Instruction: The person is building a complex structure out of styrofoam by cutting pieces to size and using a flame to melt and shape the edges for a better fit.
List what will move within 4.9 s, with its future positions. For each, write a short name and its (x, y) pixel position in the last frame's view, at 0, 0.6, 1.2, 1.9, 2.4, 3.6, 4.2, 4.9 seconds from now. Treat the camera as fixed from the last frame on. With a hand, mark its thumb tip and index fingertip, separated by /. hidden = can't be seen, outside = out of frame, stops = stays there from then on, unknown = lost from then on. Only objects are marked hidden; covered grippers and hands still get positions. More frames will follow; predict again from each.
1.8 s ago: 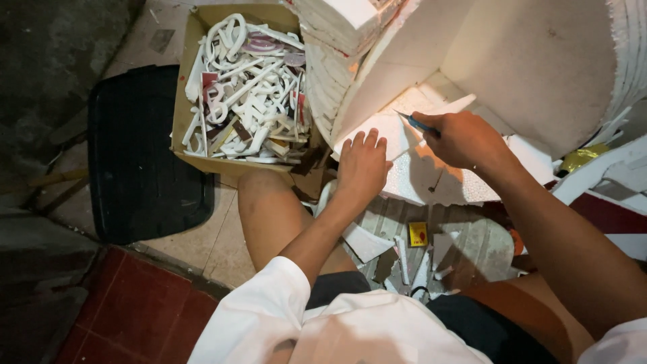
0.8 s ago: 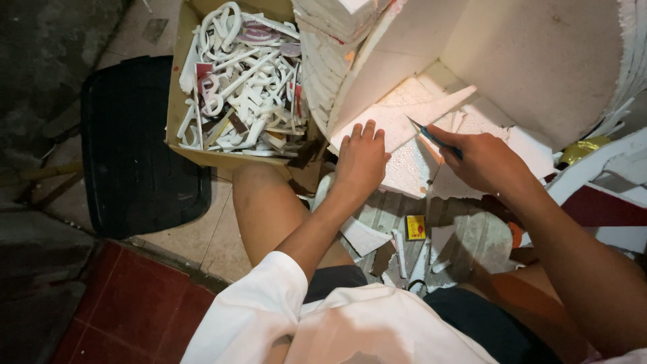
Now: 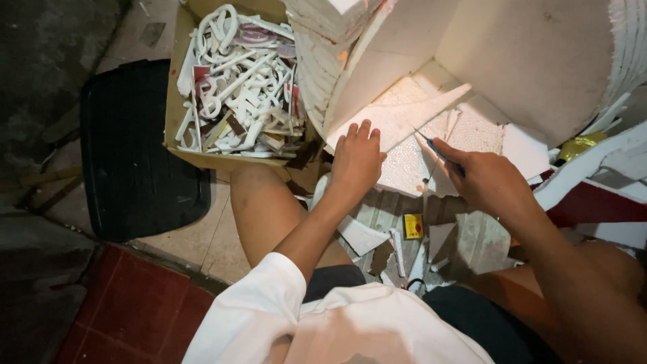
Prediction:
blue utility knife: (444, 156) (467, 157) (467, 86) (436, 120) (432, 122) (445, 79) (585, 199) (570, 207)
tapered styrofoam offcut: hidden hidden hidden hidden (434, 88) (456, 92) (637, 133) (532, 207)
left hand: (383, 154)/(376, 132) (380, 156)/(373, 132) (391, 150)/(368, 119) (392, 153)/(368, 118) (392, 154)/(368, 118) (392, 158)/(368, 123) (379, 164)/(368, 111) (394, 153)/(360, 117)
right hand: (453, 169)/(434, 143) (471, 176)/(459, 137) (432, 119)/(437, 105) (425, 99)/(433, 115) (427, 91)/(428, 115) (416, 121)/(430, 124) (637, 161)/outside (531, 225)/(532, 230)

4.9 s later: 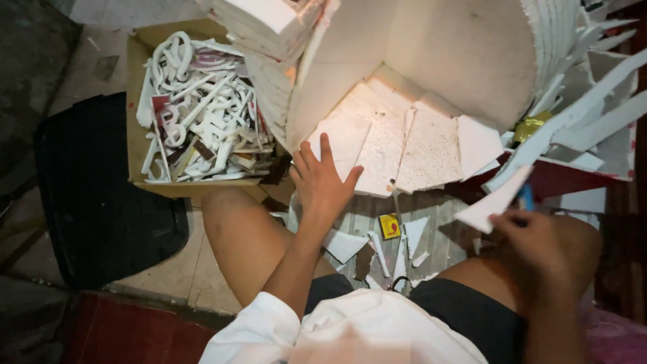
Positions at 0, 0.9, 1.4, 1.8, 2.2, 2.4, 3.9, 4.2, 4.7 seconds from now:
blue utility knife: (527, 200) (475, 223) (481, 218) (474, 226) (454, 221) (444, 223) (434, 243) stops
flat white styrofoam panel: (337, 145) (342, 145) (339, 146) (339, 149) (339, 144) (341, 146) (337, 163) (332, 149) (329, 153)
tapered styrofoam offcut: (493, 204) (435, 230) (424, 228) stops
thin glue stick with burnt tip: hidden hidden hidden hidden hidden hidden (469, 146) outside outside
left hand: (359, 168)/(321, 137) (355, 179)/(336, 148) (346, 184)/(319, 154) (331, 183)/(278, 150) (343, 197)/(335, 159) (341, 192)/(334, 160) (342, 198)/(334, 176) (340, 187)/(332, 166) (339, 191)/(331, 169)
right hand: (496, 221)/(498, 225) (449, 239)/(458, 241) (454, 232)/(467, 224) (459, 240)/(495, 214) (441, 237)/(474, 211) (437, 241)/(467, 216) (485, 136)/(478, 126) outside outside

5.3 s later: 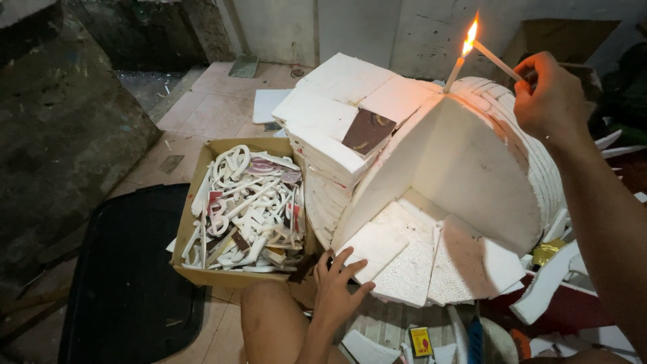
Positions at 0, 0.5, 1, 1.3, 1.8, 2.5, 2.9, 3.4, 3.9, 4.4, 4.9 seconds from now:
thin glue stick with burnt tip: (497, 62) (496, 61) (497, 64) (498, 64) (496, 61) (506, 62) (507, 64) (519, 62) (509, 79) (489, 173) (544, 246)
left hand: (373, 286)/(365, 265) (372, 285)/(366, 266) (372, 285)/(365, 266) (371, 286)/(365, 266) (383, 289)/(365, 255) (278, 237)/(231, 197) (360, 243)/(350, 197) unknown
right hand: (526, 89)/(525, 73) (525, 88)/(521, 73) (525, 91)/(519, 77) (524, 92)/(520, 78) (526, 92)/(520, 80) (534, 93)/(528, 83) (535, 97)/(533, 85) (546, 95)/(544, 83) (533, 111)/(531, 101) (509, 205)/(503, 194) (539, 263)/(546, 257)

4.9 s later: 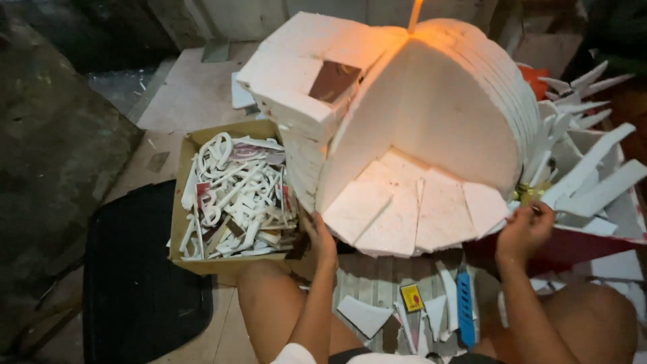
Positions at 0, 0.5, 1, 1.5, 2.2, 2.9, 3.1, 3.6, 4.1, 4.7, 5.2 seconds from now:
thin glue stick with burnt tip: (533, 190) (538, 180) (536, 183) (547, 186) (549, 186) (550, 179) (552, 178) (585, 179) (503, 160) (490, 168) (494, 169)
left hand: (313, 214)/(306, 211) (312, 219)/(321, 214) (315, 217)/(322, 214) (312, 212)/(319, 208) (309, 209)/(318, 205) (319, 221)/(325, 219) (319, 220)/(325, 216) (306, 216)/(297, 208) (395, 199)/(376, 164) (400, 216)/(371, 175) (371, 179)/(306, 133)
right hand: (528, 208)/(535, 201) (525, 208)/(532, 199) (525, 207)/(528, 202) (527, 211)/(532, 206) (529, 209)/(533, 204) (534, 198)/(538, 191) (534, 199)/(538, 192) (555, 202)/(561, 194) (496, 184)/(494, 181) (488, 188)/(485, 185) (490, 191)/(486, 187)

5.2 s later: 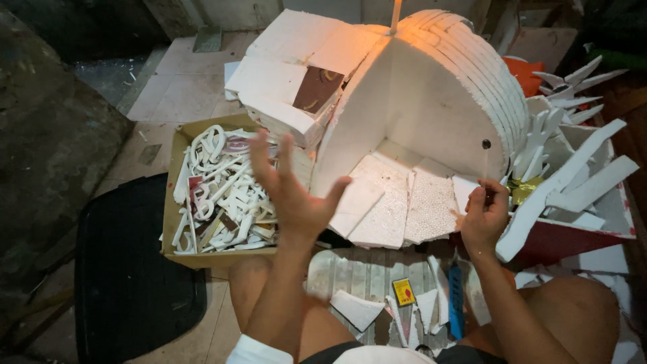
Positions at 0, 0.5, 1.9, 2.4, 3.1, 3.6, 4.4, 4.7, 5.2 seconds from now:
flat white styrofoam panel: (356, 204) (356, 204) (352, 209) (350, 209) (350, 208) (348, 208) (342, 186) (358, 191) (353, 213)
thin glue stick with burnt tip: (486, 165) (470, 160) (432, 8) outside outside outside (436, 165) (453, 225) (459, 227)
left hand: (358, 181)/(288, 135) (317, 153)/(267, 117) (362, 229)/(351, 209) (363, 230)/(350, 208) (359, 234)/(341, 212) (356, 234)/(341, 216) (326, 214)/(343, 204) (339, 217)/(358, 211) (354, 240)/(346, 223)
right hand: (482, 188)/(478, 184) (472, 186)/(472, 180) (463, 31)/(461, 24) (453, 21)/(450, 15) (458, 18)/(454, 13) (456, 17)/(453, 12) (454, 194)/(454, 182) (463, 244)/(468, 227) (470, 260)/(474, 244)

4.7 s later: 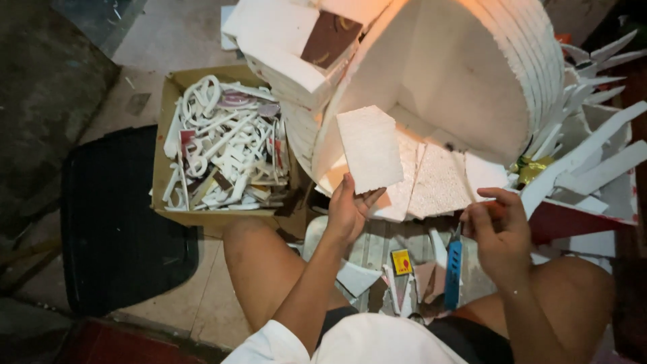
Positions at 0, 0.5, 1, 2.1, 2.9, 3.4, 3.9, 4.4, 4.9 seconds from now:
flat white styrofoam panel: (369, 150) (363, 172) (363, 172) (280, 171) (272, 166) (274, 165) (278, 164) stops
thin glue stick with burnt tip: (468, 189) (472, 192) (461, 189) (379, 185) (346, 181) (346, 185) (359, 193) (365, 198) (355, 192)
left hand: (346, 176)/(365, 171) (360, 201)/(353, 183) (365, 202)/(334, 182) (266, 211)/(277, 181) (259, 204)/(275, 188) (261, 202)/(271, 184) stops
right hand: (477, 209)/(484, 191) (480, 225)/(486, 210) (469, 226)/(469, 218) (397, 218)/(391, 202) (368, 181)/(361, 181) (366, 188)/(358, 187) (377, 198)/(370, 197) (383, 199)/(375, 199) (368, 198)/(361, 193)

